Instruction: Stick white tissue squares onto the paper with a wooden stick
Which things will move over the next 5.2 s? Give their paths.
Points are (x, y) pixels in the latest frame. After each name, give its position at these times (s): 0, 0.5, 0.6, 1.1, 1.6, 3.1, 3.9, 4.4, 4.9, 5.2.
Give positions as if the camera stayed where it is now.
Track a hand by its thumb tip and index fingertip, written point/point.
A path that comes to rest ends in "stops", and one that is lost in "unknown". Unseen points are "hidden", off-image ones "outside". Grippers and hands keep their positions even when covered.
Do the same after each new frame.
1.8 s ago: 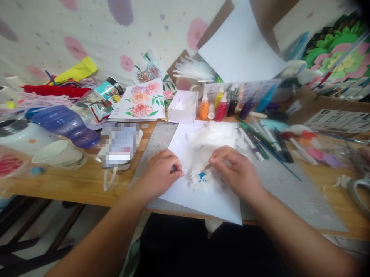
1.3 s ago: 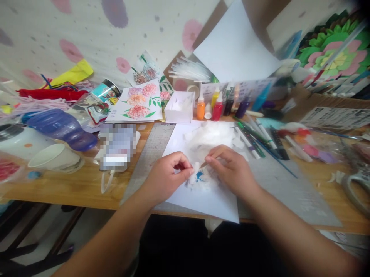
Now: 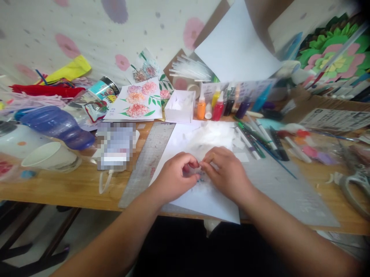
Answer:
wooden stick: (212, 165) (215, 163) (215, 163) (213, 161) (241, 149) (245, 148) (214, 163) (211, 164) (213, 160) (212, 160)
left hand: (198, 175)/(198, 170) (197, 173)/(197, 172) (198, 171)/(196, 171) (201, 175)/(199, 168) (197, 167)/(197, 168) (190, 167)/(201, 171) (198, 167)/(196, 176) stops
right hand: (203, 162)/(206, 169) (208, 162)/(209, 172) (207, 163)/(208, 173) (207, 157)/(207, 165) (232, 148)/(231, 156) (239, 148)/(234, 150) (213, 164)/(213, 170) (199, 164)/(205, 172) (209, 160)/(209, 166) (207, 160)/(207, 166)

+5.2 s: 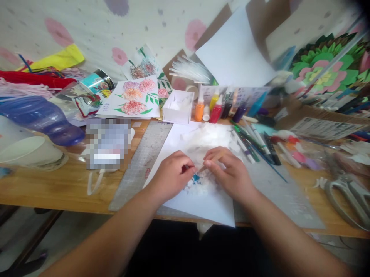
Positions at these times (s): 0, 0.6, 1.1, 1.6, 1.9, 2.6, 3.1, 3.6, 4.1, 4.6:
wooden stick: (210, 162) (245, 149) (236, 151) (230, 158) (230, 158) (213, 166) (217, 167) (245, 154) (216, 174) (243, 153)
left hand: (195, 169)/(194, 174) (194, 171)/(193, 173) (193, 170)/(192, 169) (193, 171)/(193, 168) (192, 172)/(193, 169) (189, 171)/(193, 169) (192, 168)/(195, 170) (189, 176)/(193, 178) (187, 173)/(198, 171) (190, 174)/(201, 175)
right hand: (206, 162)/(205, 168) (237, 147)/(233, 154) (226, 151)/(225, 155) (223, 160)/(221, 164) (224, 159)/(219, 162) (211, 166)/(211, 171) (205, 166)/(207, 172) (240, 152)/(235, 155) (209, 174)/(206, 175) (235, 153)/(231, 155)

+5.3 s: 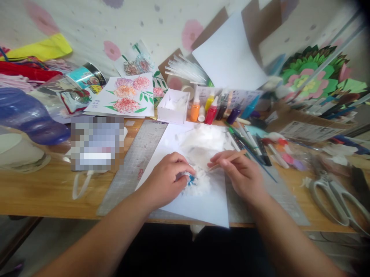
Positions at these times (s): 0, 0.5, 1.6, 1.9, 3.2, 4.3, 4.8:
wooden stick: (224, 162) (212, 173) (202, 173) (247, 157) (220, 163) (211, 172) (212, 168)
white tissue square: hidden hidden hidden hidden (192, 169) (188, 183) (186, 179)
left hand: (186, 174)/(197, 174) (185, 177)/(194, 177) (186, 174)/(192, 177) (189, 173)/(196, 176) (188, 184)/(187, 179) (182, 183)/(187, 180) (182, 183)/(186, 179)
right hand: (220, 161)/(217, 166) (207, 176)/(204, 180) (194, 179)/(195, 183) (241, 156)/(237, 158) (211, 165)/(206, 166) (207, 174)/(201, 181) (205, 170)/(199, 169)

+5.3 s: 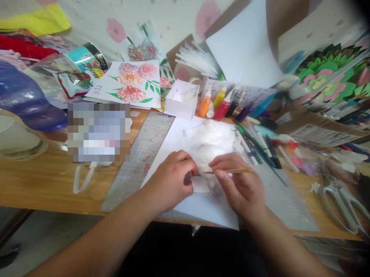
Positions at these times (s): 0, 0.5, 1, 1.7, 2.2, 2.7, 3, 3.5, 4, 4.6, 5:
wooden stick: (228, 172) (219, 174) (224, 175) (243, 164) (241, 164) (265, 162) (229, 183) (220, 175) (243, 173) (247, 170) (243, 180)
white tissue square: (200, 185) (199, 180) (193, 178) hidden hidden hidden hidden hidden hidden hidden hidden
white tissue square: hidden hidden hidden hidden hidden hidden (200, 177) (201, 172) (204, 177) (205, 166) (201, 175)
left hand: (192, 180)/(197, 178) (192, 179)/(196, 178) (194, 184)/(201, 178) (192, 186)/(199, 188) (192, 186)/(199, 190) (192, 187)/(200, 192) (192, 185)/(198, 191) (192, 185)/(197, 189) (190, 183)/(203, 178) (185, 179)/(201, 185) (184, 180)/(198, 188)
right hand: (218, 171)/(212, 173) (210, 175)/(207, 179) (217, 173)/(214, 176) (240, 161)/(235, 164) (239, 162)/(234, 165) (259, 161)/(250, 161) (218, 184)/(210, 184) (211, 176)/(208, 175) (227, 173)/(224, 173) (230, 169)/(225, 165) (232, 180)/(224, 181)

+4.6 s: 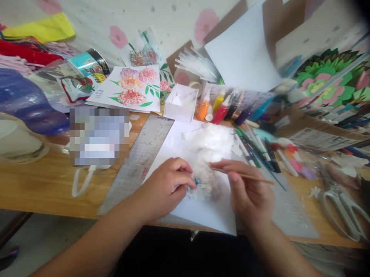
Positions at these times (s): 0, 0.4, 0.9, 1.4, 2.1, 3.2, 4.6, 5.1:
wooden stick: (243, 175) (239, 185) (213, 182) (288, 168) (269, 169) (212, 193) (251, 168) (223, 169)
white tissue square: (202, 170) (199, 179) (195, 182) hidden hidden hidden hidden hidden
left hand: (183, 183)/(198, 190) (181, 184)/(195, 192) (181, 181)/(191, 188) (189, 184)/(195, 188) (182, 200)/(194, 190) (184, 203)/(195, 196) (187, 205)/(196, 180) (185, 207)/(197, 190)
right hand: (227, 174)/(222, 169) (228, 185)/(220, 186) (203, 183)/(201, 186) (273, 163)/(262, 164) (258, 166)/(249, 168) (202, 196)/(197, 195) (240, 167)/(236, 167) (211, 165)/(209, 171)

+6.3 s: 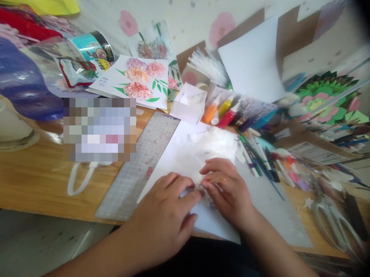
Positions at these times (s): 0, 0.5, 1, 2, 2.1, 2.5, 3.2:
wooden stick: (214, 185) (247, 171) (257, 177) (218, 185) (215, 186) (242, 170) (233, 177)
left hand: (192, 213)/(206, 196) (192, 208)/(203, 179) (191, 208)/(202, 193) (193, 208)/(201, 195) (193, 209)/(201, 194) (191, 210)/(202, 196) (193, 216)/(208, 194)
right hand: (206, 180)/(202, 186) (239, 170)/(235, 170) (239, 175)/(235, 173) (209, 184)/(207, 185) (205, 184)/(205, 187) (236, 169)/(230, 172) (226, 175)/(224, 182)

